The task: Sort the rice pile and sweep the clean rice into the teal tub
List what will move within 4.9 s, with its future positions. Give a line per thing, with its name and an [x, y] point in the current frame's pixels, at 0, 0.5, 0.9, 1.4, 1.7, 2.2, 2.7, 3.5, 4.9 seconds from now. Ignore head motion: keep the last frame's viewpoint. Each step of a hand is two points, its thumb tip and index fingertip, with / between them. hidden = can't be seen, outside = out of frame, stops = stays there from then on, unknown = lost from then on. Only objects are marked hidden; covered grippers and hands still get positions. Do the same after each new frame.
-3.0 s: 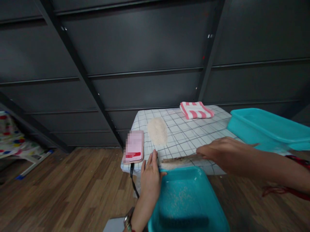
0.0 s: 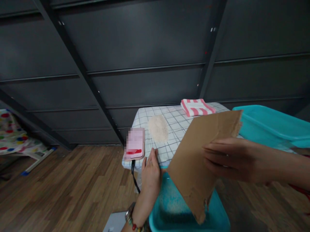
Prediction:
brown cardboard sheet: [201, 158] [198, 158] [201, 139] [193, 128] [186, 118] [191, 119] [194, 116] [157, 103] [176, 107]
left hand: [158, 166]/[154, 148] [156, 164]/[154, 147] [159, 165]/[160, 152] stops
right hand: [214, 162]/[205, 165] [208, 161]/[203, 163] [216, 137]/[209, 142] [202, 125]/[196, 127] [195, 118]/[187, 118] [195, 118]/[190, 118] [198, 115]/[193, 114] [156, 103]/[156, 99] [172, 103]/[171, 102]

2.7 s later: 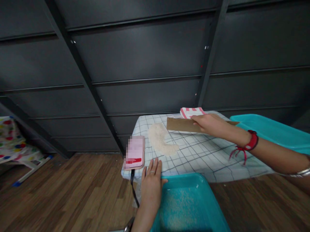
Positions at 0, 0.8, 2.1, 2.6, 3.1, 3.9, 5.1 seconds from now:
brown cardboard sheet: [193, 125] [157, 111] [175, 116] [178, 127] [182, 128] [197, 144] [200, 135]
right hand: [196, 124]/[192, 123] [156, 112]/[156, 108] [172, 112]/[171, 111] [167, 124]/[168, 120] [177, 122]/[177, 123] [189, 134]/[188, 134] [203, 134]/[201, 134]

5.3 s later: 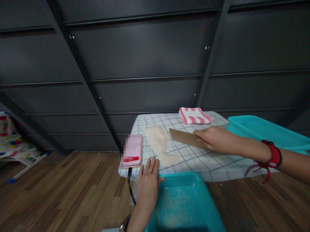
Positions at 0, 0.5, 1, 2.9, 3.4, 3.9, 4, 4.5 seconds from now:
brown cardboard sheet: [196, 140] [194, 139] [196, 145] [216, 172] [219, 166] [222, 161] [220, 155] [212, 154]
right hand: [202, 139]/[198, 140] [199, 138]/[196, 139] [201, 142]/[198, 144] [244, 165]/[223, 174] unknown

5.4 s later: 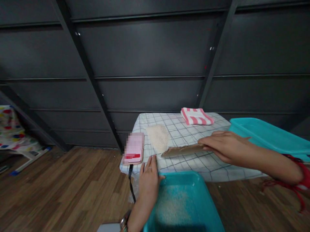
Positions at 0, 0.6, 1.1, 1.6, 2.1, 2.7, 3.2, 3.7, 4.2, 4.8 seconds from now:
brown cardboard sheet: [198, 148] [199, 159] [208, 165] [207, 163] [189, 157] [191, 164] [190, 167] [190, 164] [185, 154] [188, 158]
right hand: [207, 145]/[200, 148] [209, 150]/[205, 157] [225, 157]/[216, 166] [227, 156]/[216, 164] [202, 156]/[192, 163] [202, 157]/[201, 168] [205, 172]/[195, 173] [201, 170]/[195, 170] [193, 159]/[191, 160] [202, 152]/[195, 160]

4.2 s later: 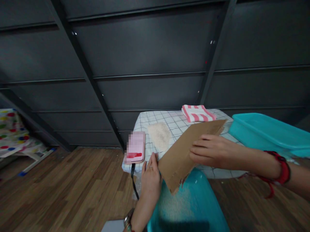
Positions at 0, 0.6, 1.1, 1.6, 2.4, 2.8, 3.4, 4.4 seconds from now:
brown cardboard sheet: [187, 153] [190, 157] [191, 155] [192, 155] [187, 153] [190, 150] [189, 139] [187, 138]
left hand: [154, 170]/[155, 150] [156, 170]/[155, 151] [157, 170]/[156, 152] [157, 171]/[156, 152] [156, 173]/[155, 152] [156, 171]/[159, 155] stops
right hand: [195, 157]/[193, 159] [205, 150]/[198, 158] [206, 147]/[198, 156] [207, 145]/[199, 155] [201, 149]/[195, 155] [204, 145]/[196, 151] [201, 135]/[190, 139] [198, 135]/[190, 138]

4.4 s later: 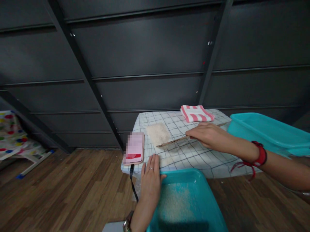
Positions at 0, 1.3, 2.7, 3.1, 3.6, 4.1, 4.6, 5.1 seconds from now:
brown cardboard sheet: [185, 138] [184, 147] [182, 149] [180, 152] [182, 149] [186, 140] [183, 146] [186, 143]
left hand: [157, 171]/[157, 156] [156, 172]/[149, 151] [159, 173]/[146, 151] [157, 173]/[146, 152] [157, 172]/[151, 150] [156, 175]/[157, 153] stops
right hand: [196, 135]/[188, 139] [196, 139]/[186, 144] [198, 141]/[189, 147] [195, 146]/[187, 151] [197, 142]/[188, 148] [200, 134]/[190, 139] [197, 141]/[186, 145] [201, 136]/[190, 142]

